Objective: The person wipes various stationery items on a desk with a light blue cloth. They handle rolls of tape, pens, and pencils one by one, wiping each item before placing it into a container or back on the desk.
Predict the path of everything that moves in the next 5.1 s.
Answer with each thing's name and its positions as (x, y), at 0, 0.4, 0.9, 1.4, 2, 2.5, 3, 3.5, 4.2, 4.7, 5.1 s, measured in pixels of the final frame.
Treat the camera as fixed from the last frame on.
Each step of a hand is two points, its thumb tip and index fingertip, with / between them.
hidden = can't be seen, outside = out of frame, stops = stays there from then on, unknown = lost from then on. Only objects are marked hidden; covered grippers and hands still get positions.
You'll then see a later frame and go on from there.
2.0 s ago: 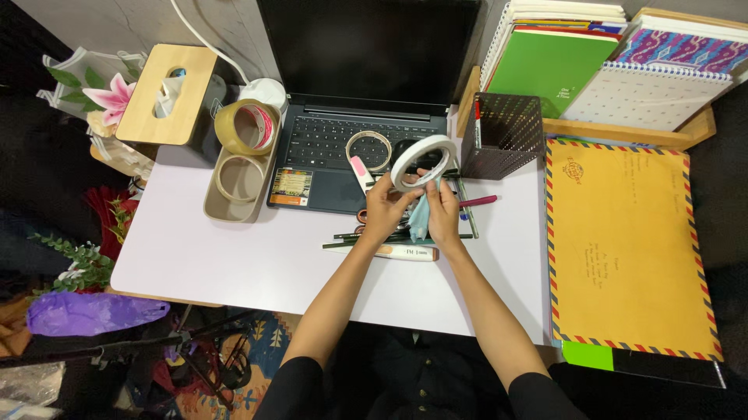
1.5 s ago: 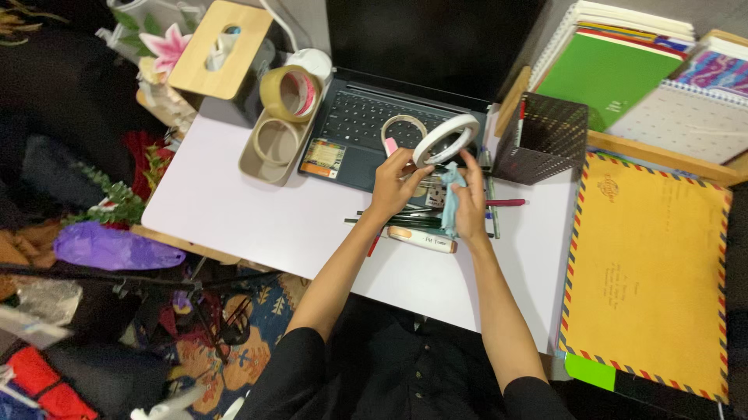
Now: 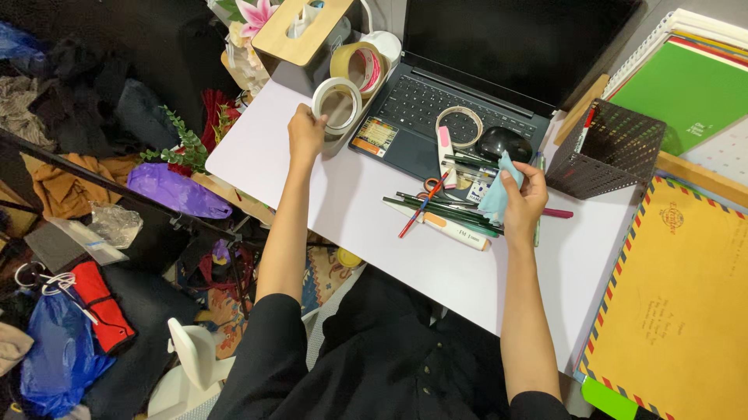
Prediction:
light blue cloth: (499, 190) (499, 190) (497, 191) (498, 187) (519, 176) (522, 165) (512, 186) (507, 200) (509, 189) (497, 195) (501, 193)
thick white tape roll: (337, 105) (327, 104) (320, 104) stops
thin white tape roll: (459, 127) (459, 127) (459, 127) (461, 126) (503, 118) (506, 159) (523, 163) (529, 167) (514, 165) (512, 152) (512, 163)
left hand: (324, 115)/(313, 119) (313, 109)/(302, 105) (374, 116)/(367, 101) (441, 115)/(435, 110) (489, 108)/(484, 99) (496, 163)/(505, 150) (500, 167)/(502, 156) (507, 189)/(503, 174) (491, 174)/(498, 177) (490, 169)/(496, 171) (490, 174)/(498, 170)
right hand: (505, 173)/(513, 167) (503, 173)/(512, 166) (502, 173)/(510, 166) (500, 175)/(507, 163) (526, 169)/(538, 159) (515, 174)/(518, 156) (540, 168)/(554, 157) (527, 172)/(522, 164) (533, 170)/(537, 159) (514, 167)/(501, 165) (524, 169)/(520, 170)

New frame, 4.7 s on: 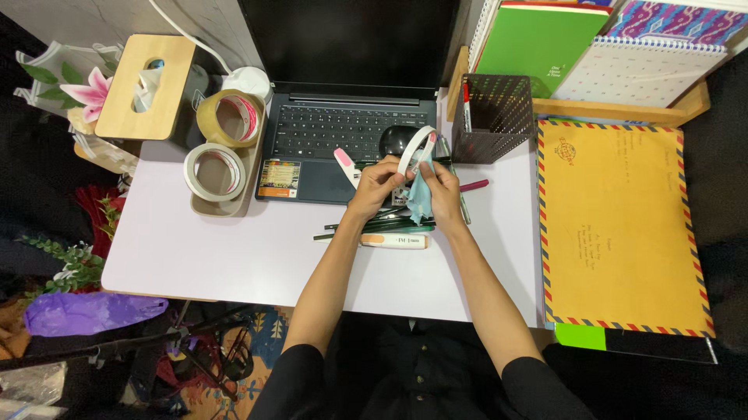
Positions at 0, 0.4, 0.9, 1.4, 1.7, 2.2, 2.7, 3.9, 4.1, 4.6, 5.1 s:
light blue cloth: (421, 195) (424, 191) (409, 209) (415, 190) (418, 190) (428, 183) (431, 181) (428, 188) (434, 185) (442, 178) (454, 174)
thin white tape roll: (416, 150) (422, 160) (420, 146) (254, 138) (219, 177) (243, 172) stops
pink and white highlighter: (347, 167) (347, 167) (347, 167) (347, 167) (347, 167) (347, 167) (358, 184) (430, 154) (431, 158) (433, 157) (403, 140)
left hand: (403, 176)/(410, 175) (405, 181)/(410, 174) (406, 178)/(408, 170) (252, 173)/(245, 167) (207, 193)/(201, 187) (320, 186)/(312, 183) (340, 170)/(355, 161) (413, 179)/(407, 164) (415, 182)/(409, 162) (417, 183)/(408, 163) (392, 167)/(397, 163)
right hand: (424, 164)/(412, 166) (433, 162)/(431, 163) (411, 176)/(402, 177) (424, 170)/(414, 162) (428, 166)/(418, 159) (439, 162)/(430, 147) (441, 161)/(438, 150) (439, 162)/(432, 154) (450, 158)/(438, 154) (457, 157)/(451, 151) (465, 170)/(472, 156)

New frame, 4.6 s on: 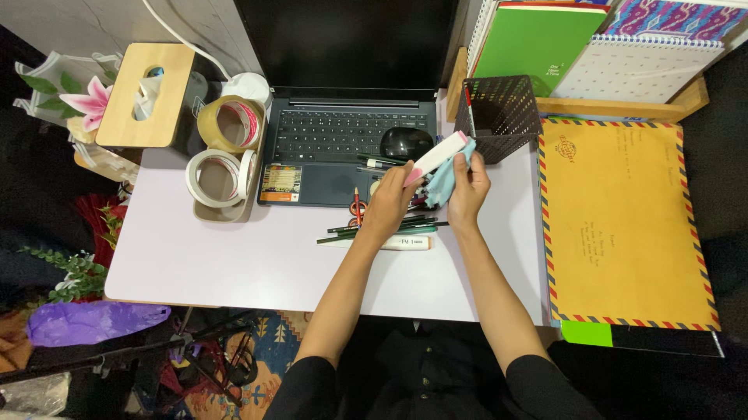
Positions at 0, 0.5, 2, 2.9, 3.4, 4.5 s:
light blue cloth: (444, 178) (456, 174) (411, 166) (420, 181) (405, 191) (410, 193)
pink and white highlighter: (436, 157) (406, 140) (422, 152) (417, 156) (315, 127) (222, 190)
left hand: (420, 183)/(411, 164) (394, 168)/(399, 164) (404, 179)/(401, 184) (404, 176)/(403, 190) (301, 163)/(300, 153) (221, 207)/(215, 207)
right hand: (459, 156)/(453, 151) (468, 169)/(474, 155) (426, 181)/(413, 164) (426, 169)/(434, 148) (406, 183)/(404, 171) (411, 179)/(406, 168)

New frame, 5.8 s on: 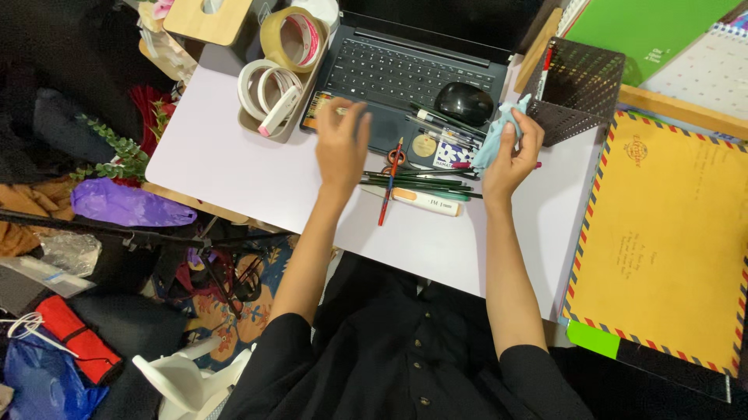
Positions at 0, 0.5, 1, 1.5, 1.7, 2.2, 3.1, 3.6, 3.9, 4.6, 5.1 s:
light blue cloth: (496, 136) (512, 140) (502, 143) (448, 153) (443, 153) (435, 154) (462, 136) (463, 123) (447, 132) (488, 118) (453, 144)
orange and white highlighter: (425, 201) (425, 201) (433, 201) (438, 124) (437, 112) (430, 111) (460, 117) (460, 115) (451, 117) (457, 146) (439, 137)
left hand: (368, 119)/(362, 108) (436, 171)/(437, 163) (428, 210)/(433, 193) (436, 133)/(440, 116) (434, 128)/(438, 116) (430, 123)/(434, 108) (422, 131)/(420, 129) (426, 135)/(421, 135) (415, 136)/(415, 124) (433, 173)/(430, 166) (424, 170)/(416, 163)
right hand: (509, 126)/(512, 112) (532, 131)/(531, 118) (520, 131)/(519, 120) (451, 143)/(452, 129) (447, 146)/(448, 132) (441, 152)/(439, 134) (467, 141)/(469, 127) (460, 143)/(456, 128) (454, 146)/(456, 129) (488, 137)/(489, 123) (457, 144)/(454, 130)

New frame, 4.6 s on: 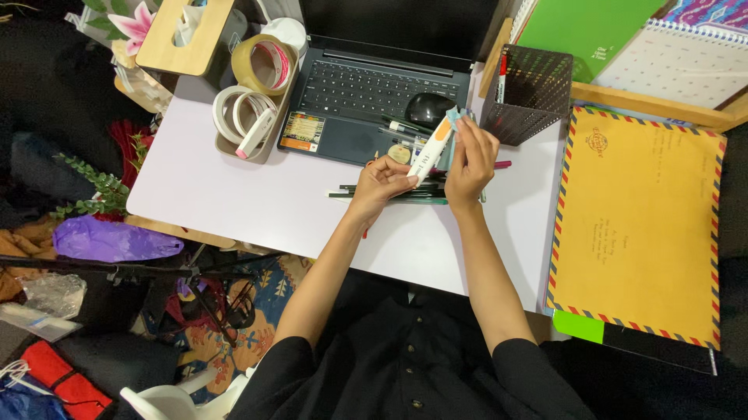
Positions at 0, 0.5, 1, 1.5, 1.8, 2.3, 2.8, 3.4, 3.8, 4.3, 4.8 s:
light blue cloth: (456, 120) (426, 148) (421, 155) (420, 154) (422, 150) (427, 151) (422, 144) (428, 172) (424, 172) (428, 174) (435, 171)
orange and white highlighter: (431, 149) (415, 142) (283, 113) (262, 132) stops
red and blue pencil: (366, 231) (366, 231) (366, 231) (366, 231) (366, 231) (366, 175) (392, 162) (417, 156) (415, 150) (417, 153) (426, 147)
left hand: (412, 177)/(408, 171) (403, 175)/(394, 169) (275, 150)/(267, 147) (243, 142)/(235, 136) (306, 152)/(299, 148) (374, 194)/(364, 192) (389, 176)/(385, 175) (411, 178)/(406, 174) (410, 176)/(405, 171) (404, 177)/(407, 169) (396, 174)/(402, 169)
right hand: (459, 138)/(457, 124) (431, 147)/(425, 134) (428, 145)/(422, 134) (427, 143)/(422, 132) (429, 142)/(424, 131) (433, 140)/(433, 125) (424, 150)/(417, 133) (440, 138)/(427, 139) (434, 138)/(420, 135) (439, 140)/(425, 139) (449, 134)/(436, 132)

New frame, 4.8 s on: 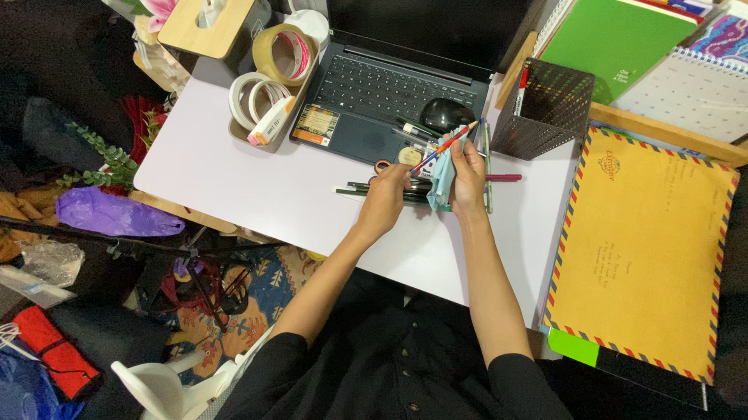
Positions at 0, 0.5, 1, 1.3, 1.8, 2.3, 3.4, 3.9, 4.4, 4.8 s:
light blue cloth: (443, 175) (427, 181) (421, 195) (422, 192) (424, 202) (414, 198) (366, 212) (432, 203) (510, 183) (528, 172)
red and blue pencil: (442, 148) (437, 142) (417, 160) (416, 159) (400, 148) (395, 137) (263, 136) (431, 91) (561, 93) (561, 93)
left hand: (405, 174)/(411, 170) (405, 169)/(409, 165) (436, 133)/(429, 110) (421, 109)/(417, 115) (361, 62)/(359, 72) (178, 142)/(194, 149) (292, 100)/(302, 93) (418, 69)/(416, 61) (476, 107)/(471, 82) (455, 171)/(454, 164)
right hand: (461, 140)/(448, 136) (438, 148)/(427, 145) (416, 158)/(407, 157) (410, 161)/(403, 162) (403, 178)/(404, 187) (396, 167)/(391, 174) (345, 191)/(353, 193) (436, 200)/(447, 172) (518, 181)/(529, 170) (522, 184)/(554, 169)

